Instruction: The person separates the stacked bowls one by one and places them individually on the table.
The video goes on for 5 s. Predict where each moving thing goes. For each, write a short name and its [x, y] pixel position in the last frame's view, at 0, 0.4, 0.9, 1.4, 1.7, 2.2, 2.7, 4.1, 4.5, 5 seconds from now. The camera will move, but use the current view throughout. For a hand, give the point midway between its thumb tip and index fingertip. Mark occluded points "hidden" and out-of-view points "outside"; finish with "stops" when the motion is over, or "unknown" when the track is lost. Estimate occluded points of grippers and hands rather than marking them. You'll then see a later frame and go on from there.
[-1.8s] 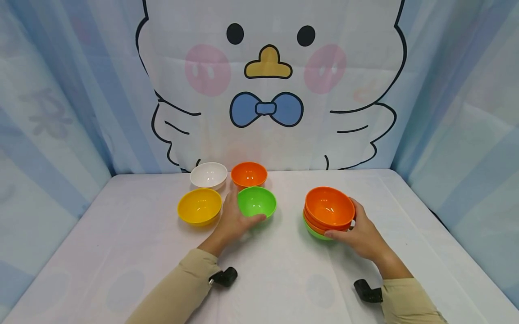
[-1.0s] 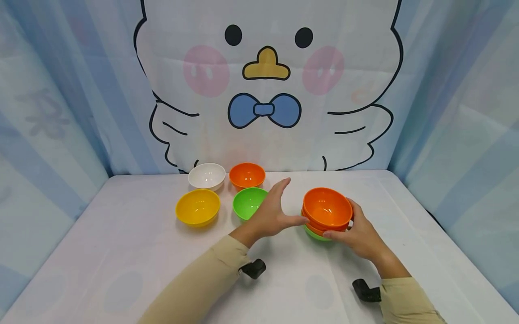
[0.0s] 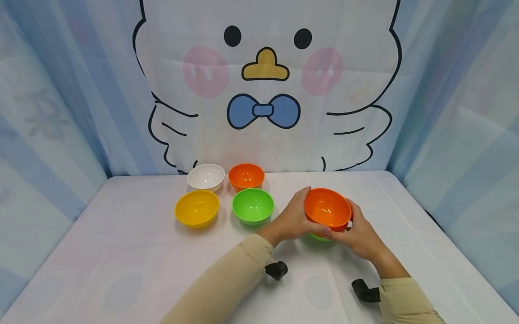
orange plastic bowl: [328, 209] [328, 208] [328, 208] [324, 201] [312, 198] [276, 202] [232, 210] [182, 246] stops
left hand: [322, 205] [323, 205] [323, 203] [318, 197] [307, 195] [273, 200] [231, 207] [183, 242] [181, 248] [181, 247]

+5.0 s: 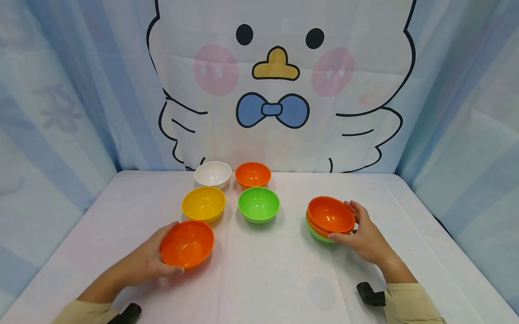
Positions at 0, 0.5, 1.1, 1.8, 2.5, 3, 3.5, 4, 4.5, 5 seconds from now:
left hand: [187, 243] [187, 242] [189, 235] [276, 217] [332, 207] [328, 210] stops

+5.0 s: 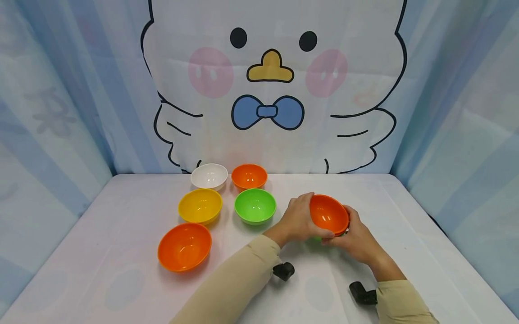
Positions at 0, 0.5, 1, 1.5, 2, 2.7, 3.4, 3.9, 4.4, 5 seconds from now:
dark orange plastic bowl: [328, 215] [328, 215] [328, 215] [329, 214] [331, 205] [281, 211] [260, 235] [255, 244] stops
left hand: [324, 211] [324, 213] [324, 210] [324, 210] [325, 201] [281, 207] [259, 231] [257, 238] [250, 241] [249, 242]

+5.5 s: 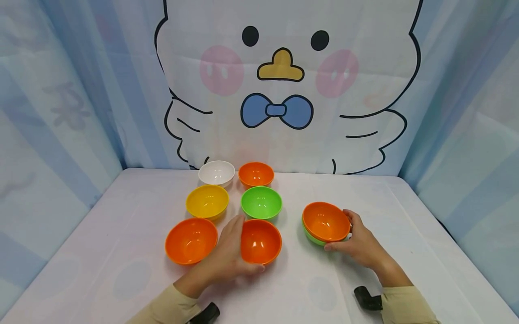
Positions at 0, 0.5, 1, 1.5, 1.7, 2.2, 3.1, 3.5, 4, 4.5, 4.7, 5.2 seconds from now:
orange plastic bowl: [327, 222] [326, 223] [326, 223] [327, 222] [328, 221] [328, 221] [325, 214] [306, 196] [266, 188] [222, 189] [202, 191] [166, 199]
green plastic bowl: [318, 240] [317, 241] [319, 243] [322, 244] [322, 244] [323, 245] [325, 239] [323, 228] stops
left hand: [257, 236] [292, 215] [314, 212] [319, 218] [320, 221] [322, 222] [320, 211] [301, 194] [266, 188] [220, 186] [201, 188] [166, 197]

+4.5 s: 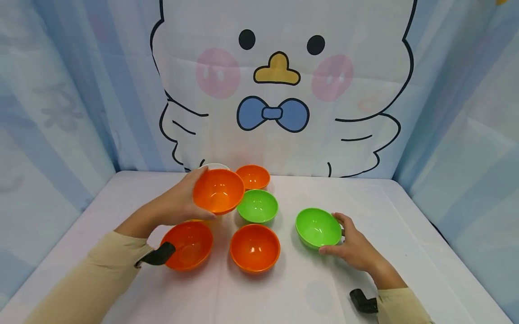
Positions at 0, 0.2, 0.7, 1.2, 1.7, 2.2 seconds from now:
orange plastic bowl: [219, 192] [198, 194] [161, 202] [153, 211] [154, 219] [157, 220]
left hand: [216, 189] [197, 191] [161, 200] [151, 210] [152, 218] [156, 220]

